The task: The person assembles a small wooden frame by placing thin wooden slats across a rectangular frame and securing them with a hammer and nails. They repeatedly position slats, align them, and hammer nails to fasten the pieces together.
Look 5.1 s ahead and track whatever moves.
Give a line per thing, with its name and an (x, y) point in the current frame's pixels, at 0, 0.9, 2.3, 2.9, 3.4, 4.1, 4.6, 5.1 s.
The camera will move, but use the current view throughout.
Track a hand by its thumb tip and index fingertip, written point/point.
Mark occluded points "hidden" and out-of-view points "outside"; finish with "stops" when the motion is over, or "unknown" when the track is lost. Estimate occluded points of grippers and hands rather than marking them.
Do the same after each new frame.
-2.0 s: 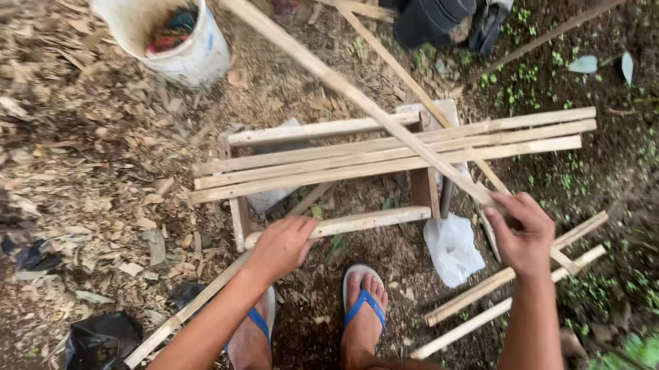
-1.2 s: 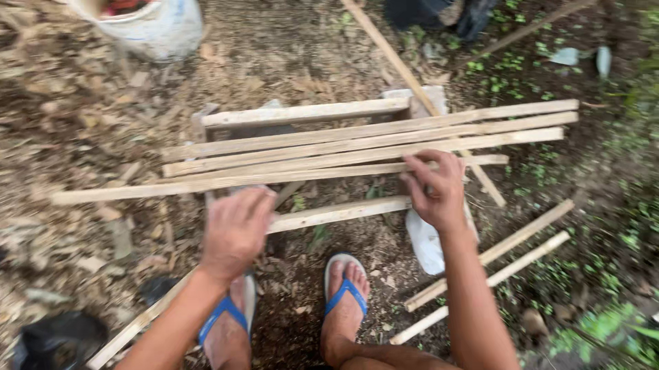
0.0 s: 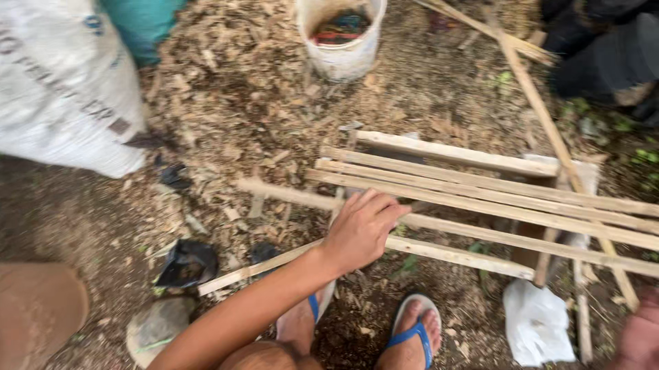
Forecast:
long thin wooden slat: (463, 231) (527, 252) (506, 225) (448, 231) (496, 258) (566, 297) (497, 241) (477, 227)
left hand: (392, 226)/(406, 215) (317, 213)/(317, 200) (323, 190)/(321, 185) (306, 182)/(315, 182) (398, 145)/(408, 141) (422, 256)/(439, 227) (325, 216)/(304, 195) (324, 198)/(322, 194)
right hand: outside/(655, 274) (527, 264)/(523, 239) (573, 242)/(572, 241) (579, 287)/(594, 280) (430, 303)/(424, 285) (454, 263)/(445, 256) (478, 235)/(466, 238) (571, 265)/(561, 266)

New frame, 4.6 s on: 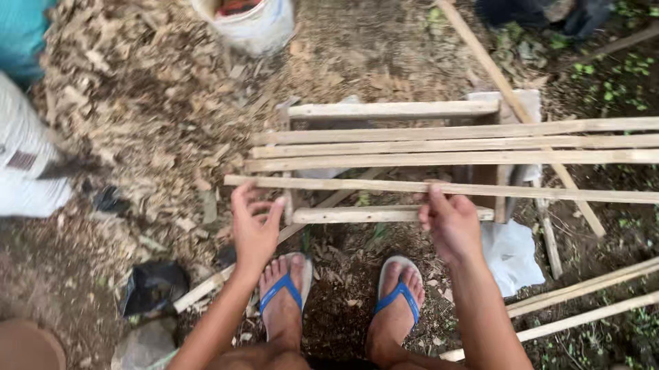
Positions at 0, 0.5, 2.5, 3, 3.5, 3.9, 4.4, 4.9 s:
long thin wooden slat: (448, 189) (437, 181) (634, 336) (542, 296) stops
pale wooden slat: (556, 327) (556, 327) (556, 327) (556, 327) (569, 340) (587, 343) (617, 335) (579, 330)
left hand: (278, 203)/(251, 186) (273, 184)/(271, 180) unknown
right hand: (435, 186)/(425, 190) (528, 192)/(519, 195) outside (596, 310)/(611, 330) (593, 317)/(610, 330) (595, 328)/(588, 324) (612, 326)/(606, 318) (562, 295)/(572, 314)

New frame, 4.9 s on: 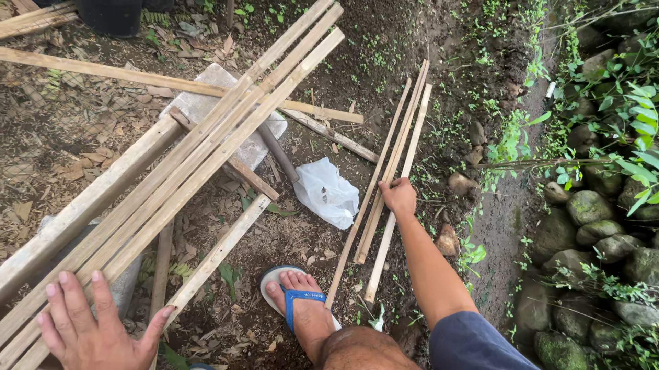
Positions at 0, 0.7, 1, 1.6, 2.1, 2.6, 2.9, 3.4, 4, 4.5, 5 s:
tan wooden slat: (394, 162) (404, 165) (410, 169) (405, 175) (440, 98) (133, 294) (117, 313) (155, 291) (378, 215) (367, 192) (367, 192)
tan wooden slat: (390, 160) (398, 166) (404, 169) (381, 166) stops
left hand: (164, 308)/(95, 274) (162, 311)/(95, 276) (163, 308)/(94, 273) (162, 308)/(94, 274) (167, 303)/(93, 266) (170, 334)/(148, 327) (97, 353)/(59, 351) (104, 369)/(79, 353) (214, 314)/(182, 278) (191, 325)/(164, 298) (195, 313)/(169, 289)
right hand: (375, 177)/(392, 182) (386, 175)/(399, 179) (400, 170)/(402, 176) (401, 183)/(396, 186) (406, 169)/(402, 171) (235, 225)/(213, 208) (195, 218)/(183, 201) (281, 147)/(274, 142) (403, 170)/(396, 166) (389, 217)/(404, 223) (394, 217)/(401, 223)

